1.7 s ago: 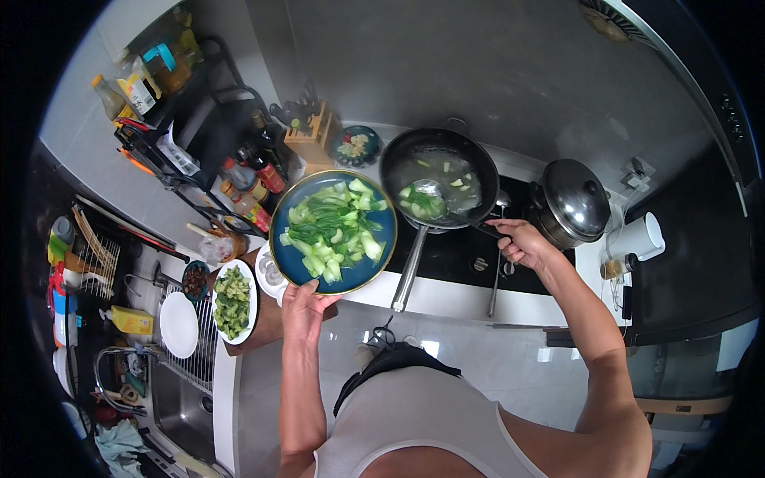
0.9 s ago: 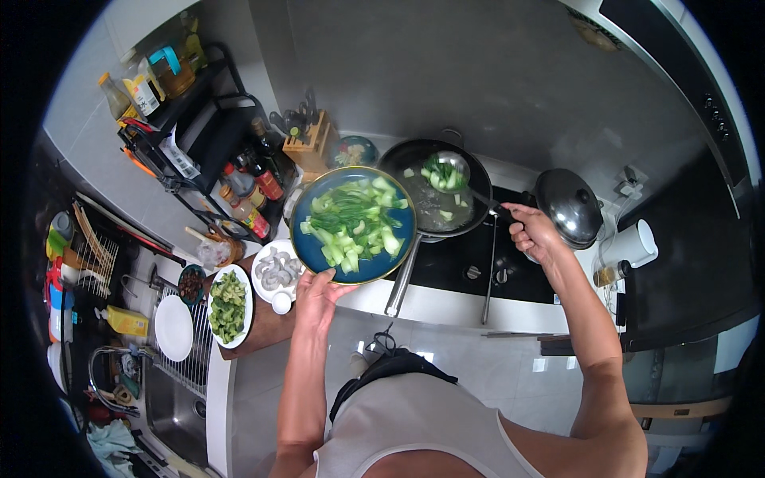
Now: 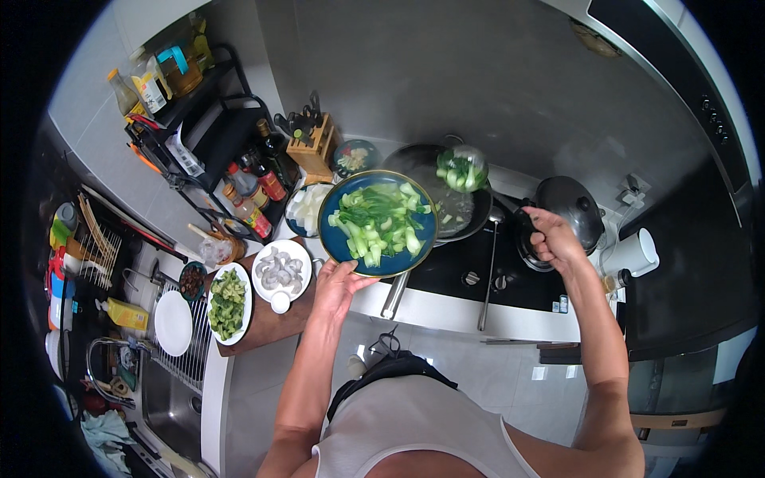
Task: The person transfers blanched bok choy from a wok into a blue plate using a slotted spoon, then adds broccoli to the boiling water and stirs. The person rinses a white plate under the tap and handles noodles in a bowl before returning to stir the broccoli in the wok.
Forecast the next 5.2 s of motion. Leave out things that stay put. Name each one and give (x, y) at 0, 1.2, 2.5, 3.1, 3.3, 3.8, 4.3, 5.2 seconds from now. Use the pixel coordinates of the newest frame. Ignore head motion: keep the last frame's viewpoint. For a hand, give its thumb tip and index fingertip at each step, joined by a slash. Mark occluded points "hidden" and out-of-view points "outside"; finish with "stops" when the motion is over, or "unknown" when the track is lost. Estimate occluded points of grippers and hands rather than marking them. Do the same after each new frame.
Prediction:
blue plate with gold rim: (377, 223) (395, 213) (357, 219) (336, 230) (336, 229) (340, 228) (334, 232) (347, 228)
metal slotted spoon with black handle: (490, 191) (432, 207) (476, 189) (430, 211) (430, 221) (475, 192) (443, 229) (470, 207)
left hand: (355, 262)/(358, 253) (373, 249)/(376, 240) (333, 261)/(336, 248) (316, 274)/(320, 264) (316, 273)/(319, 263) (317, 272)/(320, 262) (313, 277)/(316, 265) (326, 271)/(329, 258)
right hand: (536, 219)/(525, 210) (478, 275)/(469, 247) (497, 218)/(495, 209) (467, 232)/(459, 226) (476, 237)/(465, 232) (507, 217)/(500, 210) (492, 245)/(481, 241) (513, 230)/(503, 222)

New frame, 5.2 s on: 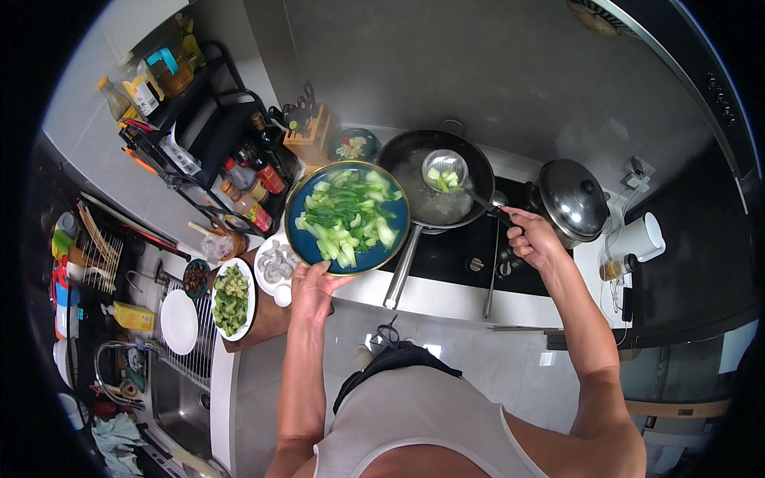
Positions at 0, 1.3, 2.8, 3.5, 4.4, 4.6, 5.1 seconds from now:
blue plate with gold rim: (347, 217) (387, 201) (394, 194) (395, 184) (396, 175) stops
metal slotted spoon with black handle: (471, 192) (418, 198) (425, 204) (424, 201) (426, 196) stops
left hand: (327, 262)/(329, 249) (367, 241)/(370, 230) (370, 213)/(377, 212) (371, 195)/(378, 196) (374, 185)/(377, 186) stops
right hand: (516, 215)/(505, 207) (473, 261)/(467, 233) (428, 276)/(438, 246) (416, 272)/(430, 241) (412, 267)/(430, 235) stops

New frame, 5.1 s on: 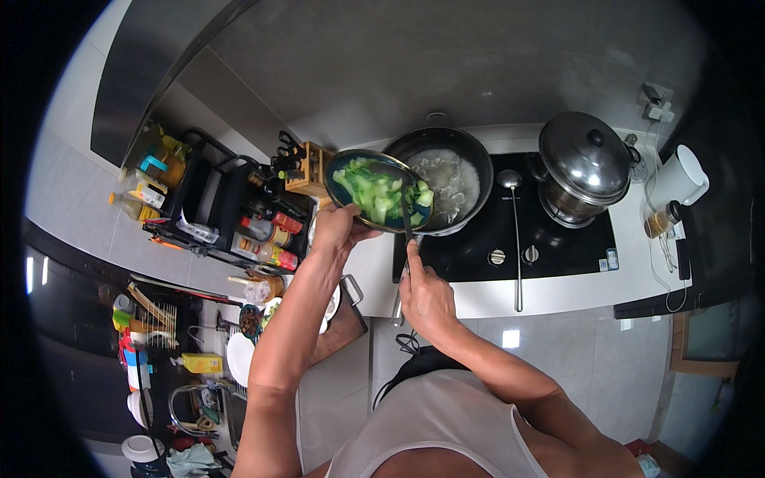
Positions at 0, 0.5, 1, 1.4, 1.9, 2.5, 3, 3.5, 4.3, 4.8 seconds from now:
blue plate with gold rim: (379, 191) (379, 190) (378, 190) (377, 191) (376, 192) (379, 194) (380, 194) (377, 200) (353, 203) (340, 224)
metal slotted spoon with black handle: (404, 208) (404, 207) (404, 208) (404, 208) (404, 210) (406, 212) (405, 208) (405, 195) (487, 171) (453, 199)
left hand: (357, 206)/(366, 207) (358, 203)/(366, 205) (358, 202)/(365, 205) (357, 203)/(365, 205) (358, 204)/(365, 206) (360, 203)/(367, 206) (359, 208)/(367, 208) (356, 238)/(365, 229) (346, 250)/(347, 237) (335, 272)/(336, 261)
right hand: (407, 279)/(417, 243) (406, 278)/(416, 242) (406, 278)/(416, 244) (405, 279)/(416, 245) (407, 281)/(416, 245) (409, 282)/(417, 248) (411, 282)/(417, 247) (442, 262)/(435, 224) (502, 198)/(506, 186) (482, 213)/(479, 206)

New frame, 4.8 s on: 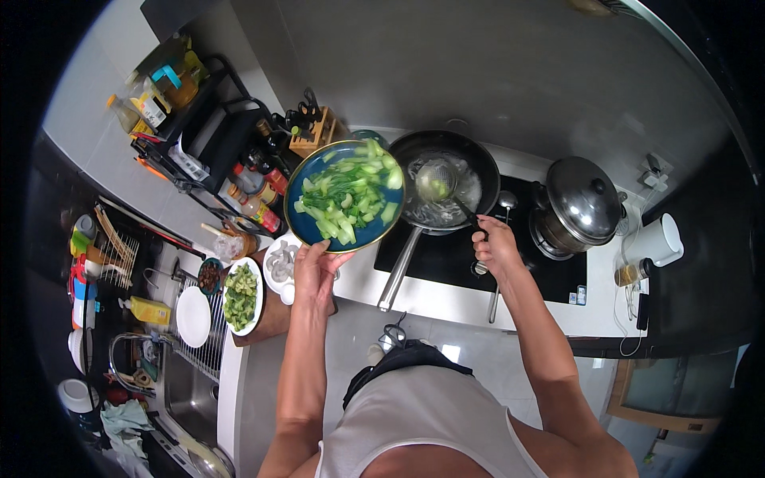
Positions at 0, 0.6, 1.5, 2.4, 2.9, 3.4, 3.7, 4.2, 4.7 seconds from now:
blue plate with gold rim: (344, 196) (338, 201) (332, 207) (335, 209) (336, 212) (340, 213) (350, 214) (353, 217) (322, 234)
metal slotted spoon with black handle: (457, 202) (459, 209) (451, 218) (452, 221) (453, 221) (468, 212) (464, 174) (420, 191) (388, 219)
left hand: (326, 243)/(329, 232) (319, 246)/(323, 235) (313, 255)/(318, 244) (318, 254)/(323, 242) (321, 256)/(324, 243) (325, 255)/(329, 245) (337, 254)/(339, 241) (343, 257)/(342, 243) (325, 275)/(322, 257)
right hand: (481, 223)/(479, 216) (503, 233)/(493, 225) (491, 237)/(483, 230) (495, 251)/(486, 242) (500, 251)/(489, 240) (512, 240)/(503, 229) (514, 233)/(506, 210) (475, 259)/(467, 222) (442, 283)/(430, 249)

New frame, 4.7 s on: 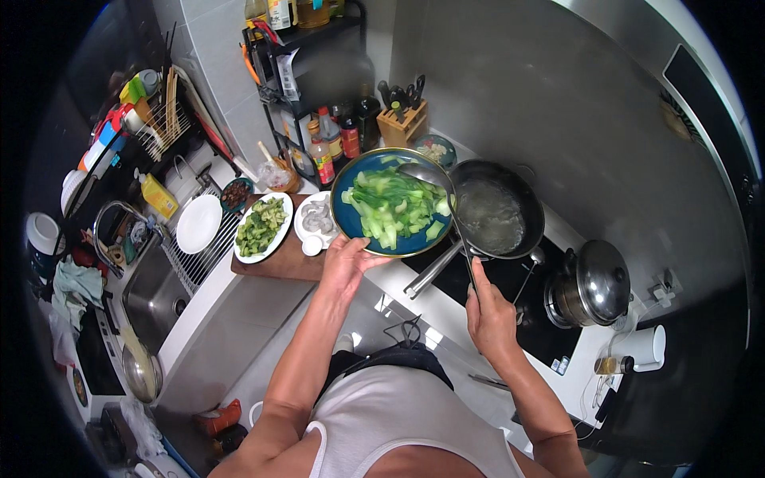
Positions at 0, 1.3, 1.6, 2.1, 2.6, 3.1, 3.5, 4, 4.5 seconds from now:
blue plate with gold rim: (393, 202) (181, 270) (190, 255) (194, 242) (196, 235) (198, 225) stops
metal slotted spoon with black handle: (455, 217) (519, 234) (531, 258) (533, 270) (525, 256) (527, 257) (527, 262) (523, 258) (526, 251)
left hand: (368, 241)/(370, 224) (191, 304)/(189, 295) (194, 286)/(194, 279) (197, 271)/(201, 267) (197, 260)/(203, 258) (201, 266)/(207, 268) (251, 261)/(257, 264) (253, 257)/(257, 253) (245, 257)/(249, 244)
right hand: (472, 294)/(481, 258) (532, 277)/(538, 264) (539, 292)/(545, 281) (536, 312)/(545, 302) (530, 305)/(538, 292) (532, 311)/(541, 297) (532, 315)/(541, 301) (529, 314)/(537, 299) (523, 311)/(533, 295)

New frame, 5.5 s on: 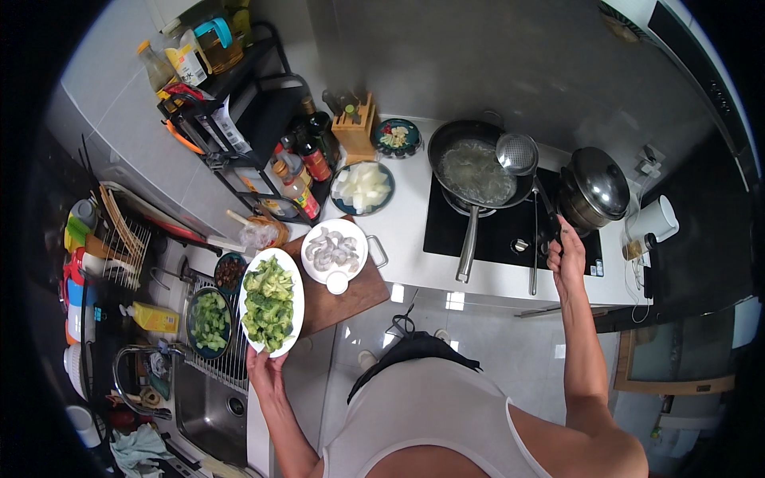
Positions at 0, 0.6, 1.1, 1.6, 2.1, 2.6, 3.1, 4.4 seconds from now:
metal slotted spoon with black handle: (537, 183) (533, 154) (486, 173) (504, 180) (508, 169) (531, 187) (509, 166) (539, 191)
white oval plate: (271, 302) (377, 210) (449, 175) (450, 164) (444, 153) (411, 164) (386, 217) (336, 286)
left hand: (266, 348)/(258, 331) (343, 254)/(340, 238) (423, 186)/(424, 180) (432, 157)/(429, 160) (425, 145)/(422, 147) (379, 183)/(379, 177) (351, 266)/(344, 250) (312, 346)/(300, 326)
right hand: (564, 229)/(557, 217) (561, 214)/(559, 194) (527, 223)/(525, 197) (534, 224)/(534, 202) (535, 215)/(537, 194) (565, 213)/(560, 201) (536, 195)/(533, 183) (572, 209)/(567, 197)

